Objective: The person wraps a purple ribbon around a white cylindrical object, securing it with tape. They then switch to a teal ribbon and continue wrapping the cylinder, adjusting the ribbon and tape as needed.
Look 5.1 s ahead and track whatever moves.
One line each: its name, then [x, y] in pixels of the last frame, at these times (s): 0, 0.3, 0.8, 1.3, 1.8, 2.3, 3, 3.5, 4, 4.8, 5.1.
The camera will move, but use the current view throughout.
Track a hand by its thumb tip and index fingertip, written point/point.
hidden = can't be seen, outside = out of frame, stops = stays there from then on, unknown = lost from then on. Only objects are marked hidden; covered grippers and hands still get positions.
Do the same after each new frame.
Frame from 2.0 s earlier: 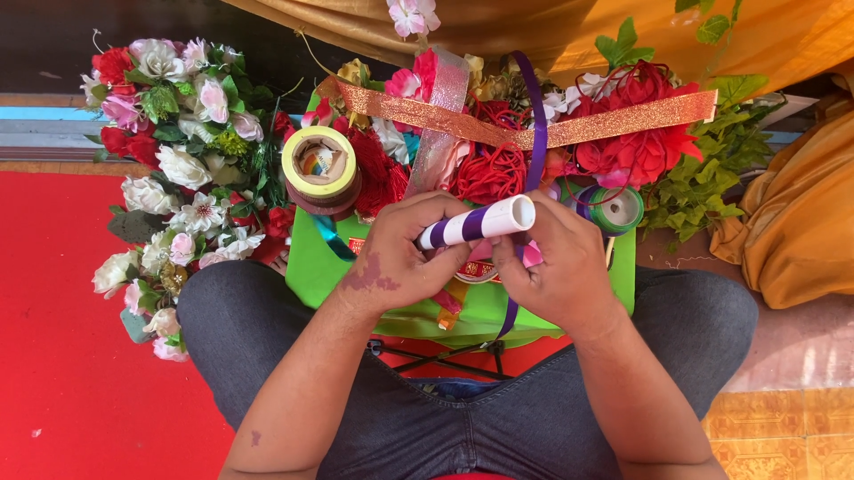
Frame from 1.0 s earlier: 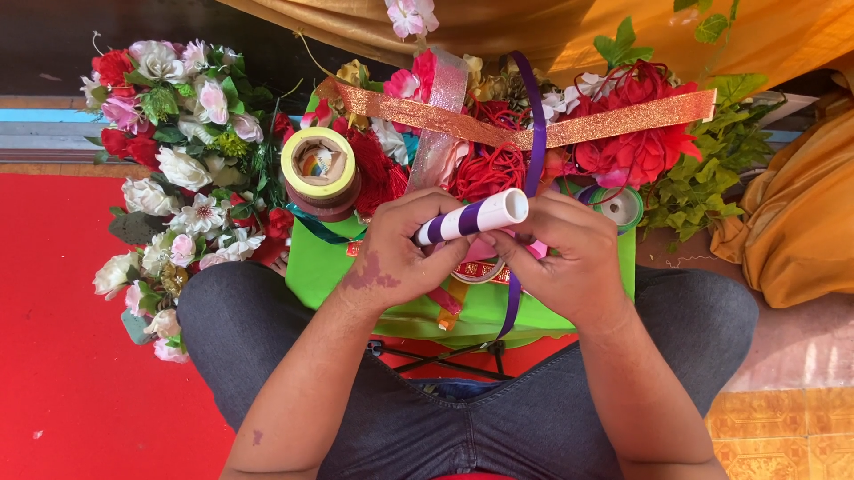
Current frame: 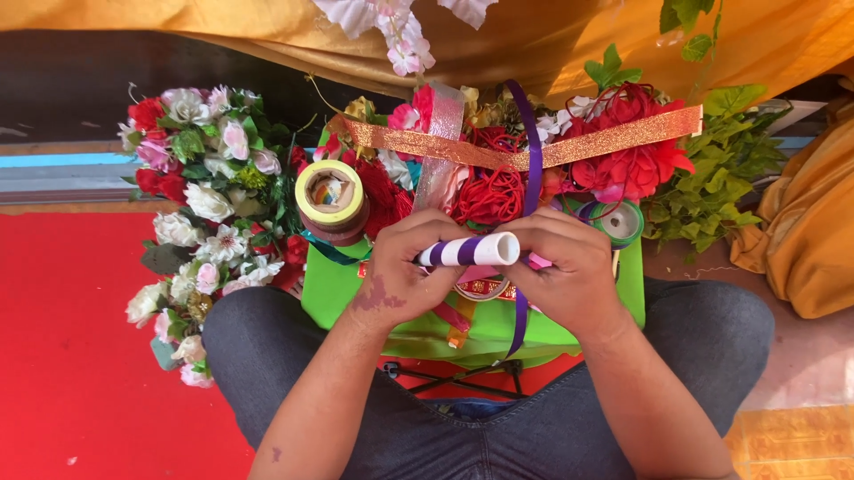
white tube wrapped with purple ribbon: [447, 252] [447, 254] [440, 259] [435, 248] [435, 242] [438, 245] [437, 239] [433, 232] stops
teal ribbon: [335, 255] [338, 252] [355, 247] [361, 248] [357, 254] [391, 298] [440, 364] [460, 339] [461, 350] [464, 343] [465, 330]
left hand: [466, 250]/[474, 249] [469, 252]/[477, 248] [472, 258]/[466, 260] [466, 255]/[465, 264] [460, 255]/[460, 257] [470, 248]/[472, 242] [463, 247]/[465, 255] [463, 247]/[464, 252] [466, 248]/[467, 251] [462, 245]/[462, 255] [461, 241]/[461, 247]
right hand: [492, 240]/[494, 252] [496, 241]/[491, 243] [490, 245]/[493, 244] [488, 257]/[485, 250] [487, 254]/[478, 259] [493, 237]/[493, 240] [486, 247]/[486, 255] [486, 248]/[482, 259] [488, 252]/[485, 261] [487, 246]/[485, 250] [488, 253]/[488, 257]

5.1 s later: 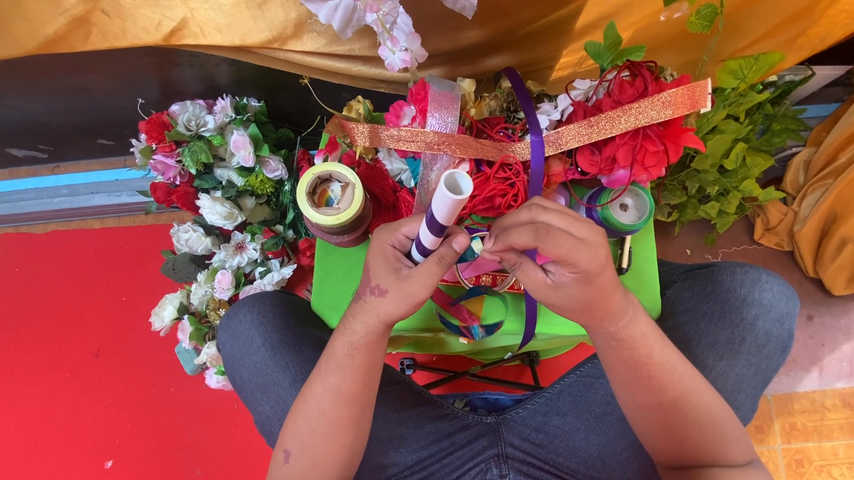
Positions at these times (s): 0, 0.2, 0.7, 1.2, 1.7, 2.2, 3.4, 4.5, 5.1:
white tube wrapped with purple ribbon: [432, 229] [431, 227] [413, 216] [398, 216] [391, 215] [388, 217] [437, 255] [472, 268] [461, 268]
teal ribbon: [470, 327] [467, 344] [458, 325] [450, 325] [446, 323] [459, 291] [481, 231] [486, 241] [490, 247]
left hand: [463, 236]/[463, 242] [462, 233]/[464, 238] [450, 218]/[452, 206] [446, 217]/[438, 207] [441, 214]/[433, 208] [441, 209]/[430, 209] [477, 254]/[480, 229] [472, 246]/[478, 251] [471, 254]/[480, 260]
right hand: [487, 248]/[488, 252] [487, 248]/[491, 251] [507, 227]/[505, 228] [488, 267]/[503, 259] [480, 330]/[493, 317] [479, 375]/[484, 354] [491, 247]/[499, 236] [495, 247]/[500, 254] [494, 257]/[507, 258]

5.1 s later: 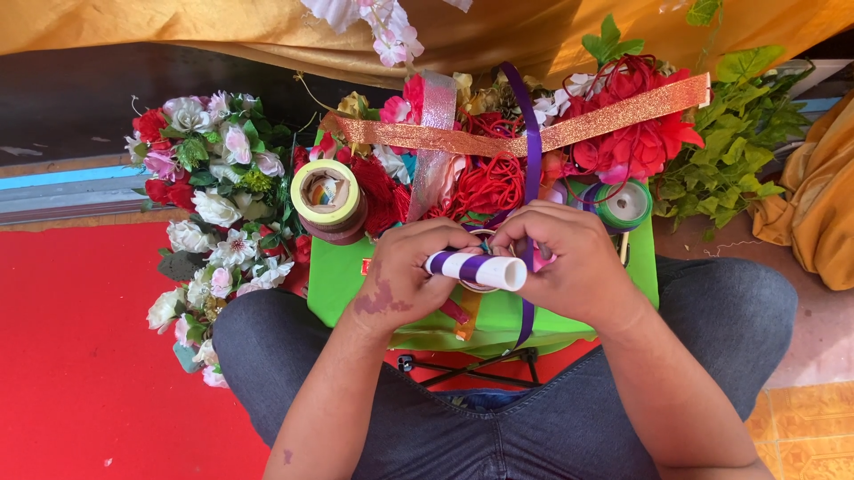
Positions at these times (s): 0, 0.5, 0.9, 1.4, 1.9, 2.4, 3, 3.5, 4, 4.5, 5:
white tube wrapped with purple ribbon: [456, 265] [459, 268] [446, 267] [445, 258] [435, 251] [439, 241] [440, 238] [432, 231] [430, 227] stops
teal ribbon: [486, 244] [481, 242] [481, 249] [479, 249] [478, 249] [476, 249] [442, 314] [457, 273] [446, 316] [447, 312] [434, 309]
left hand: [467, 252]/[476, 257] [468, 243]/[477, 253] [471, 253]/[476, 258] [473, 263]/[471, 265] [461, 257]/[459, 261] [467, 253]/[476, 233] [467, 244]/[467, 250] [462, 241]/[466, 250] [465, 236]/[466, 242] [458, 231]/[460, 238] [462, 235]/[458, 230]
right hand: [490, 255]/[503, 255] [488, 243]/[491, 249] [493, 245]/[491, 253] [494, 253]/[492, 256] [490, 266]/[493, 227] [486, 252]/[485, 253] [484, 236]/[487, 242] [482, 244]/[485, 252] [478, 245]/[485, 251] [480, 241]/[485, 243] [505, 216]/[510, 212]

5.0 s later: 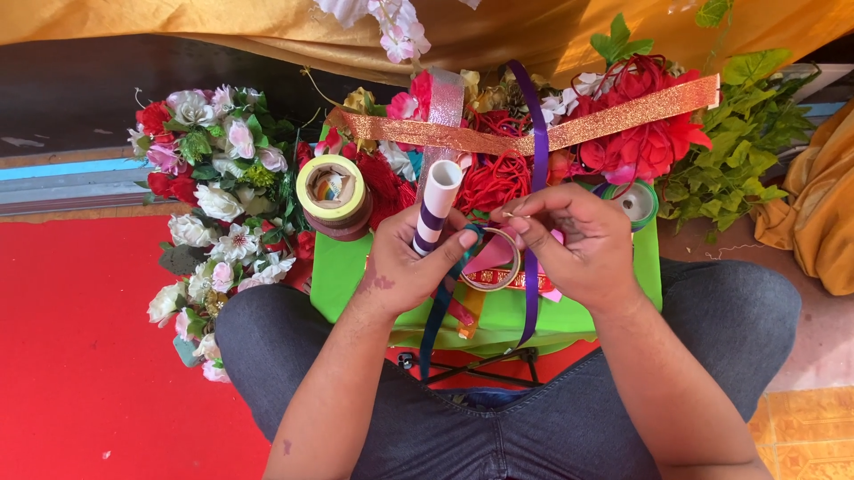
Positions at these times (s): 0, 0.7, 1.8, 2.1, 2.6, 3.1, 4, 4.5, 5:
white tube wrapped with purple ribbon: [431, 221] [397, 212] [392, 212] [391, 211] [365, 203] [346, 216] [265, 218] [287, 221] [290, 195]
teal ribbon: [438, 307] [435, 295] [442, 292] [442, 292] [444, 283] [455, 278] [428, 258] [421, 225] [423, 201]
left hand: [467, 233]/[463, 228] [451, 217]/[445, 209] [445, 215]/[439, 209] [444, 214]/[438, 208] [424, 208]/[417, 201] [409, 210]/[398, 203] [296, 189]/[292, 187] [346, 184]/[333, 159] [335, 171]/[310, 134]
right hand: [511, 214]/[516, 211] [511, 222]/[504, 210] [503, 284]/[516, 272] [491, 295]/[484, 297] [483, 341]/[479, 351] [466, 295]/[466, 239] [505, 311]/[496, 309] [432, 271]/[432, 264] [430, 253]/[435, 243]

